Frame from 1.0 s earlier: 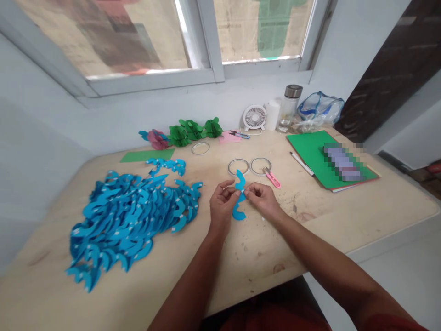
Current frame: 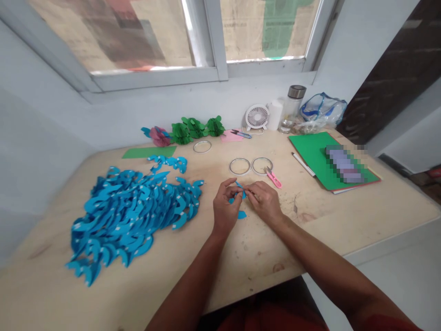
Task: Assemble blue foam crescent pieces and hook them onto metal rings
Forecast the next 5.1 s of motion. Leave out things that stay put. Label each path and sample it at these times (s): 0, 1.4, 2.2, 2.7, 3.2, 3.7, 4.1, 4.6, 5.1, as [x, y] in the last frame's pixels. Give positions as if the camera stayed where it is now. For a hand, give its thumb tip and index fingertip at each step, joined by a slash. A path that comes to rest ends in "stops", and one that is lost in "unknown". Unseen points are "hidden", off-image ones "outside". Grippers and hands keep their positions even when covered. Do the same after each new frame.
blue foam crescent chain: [241, 190] [242, 184] [244, 188] [244, 187] [243, 184] [245, 182] [245, 184] stops

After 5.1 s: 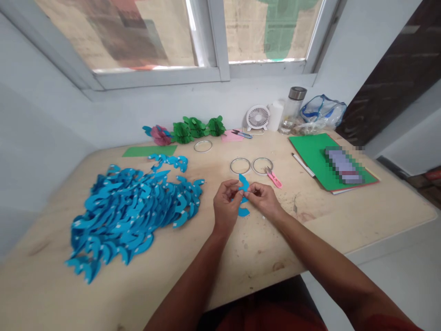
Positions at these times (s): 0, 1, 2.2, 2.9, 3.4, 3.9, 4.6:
left hand: [244, 192]/[238, 183] [242, 192]/[236, 182] [241, 192]/[232, 181] [237, 188]/[228, 180] stops
right hand: [243, 194]/[247, 196] [244, 193]/[244, 199] [242, 195]/[243, 199] [250, 190]/[248, 197] [252, 189]/[250, 195] [250, 188]/[251, 192] [243, 195]/[246, 200]

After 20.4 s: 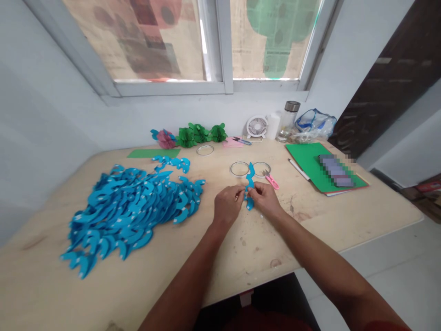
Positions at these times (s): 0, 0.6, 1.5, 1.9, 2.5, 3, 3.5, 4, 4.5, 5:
blue foam crescent chain: [249, 178] [249, 178] [250, 182] [249, 180] [251, 181] [252, 179] [259, 174] stops
left hand: [242, 192]/[247, 191] [241, 193]/[245, 193] [241, 193]/[244, 195] [242, 193]/[245, 193] [242, 192]/[245, 195] [239, 189]/[242, 190] [235, 188]/[235, 195] [228, 186]/[232, 183] [236, 199]/[242, 192] [234, 197]/[237, 194]
right hand: [248, 190]/[248, 196] [247, 190]/[248, 196] [247, 194]/[251, 199] [248, 195]/[251, 199] [249, 194]/[250, 196] [248, 190]/[248, 192] stops

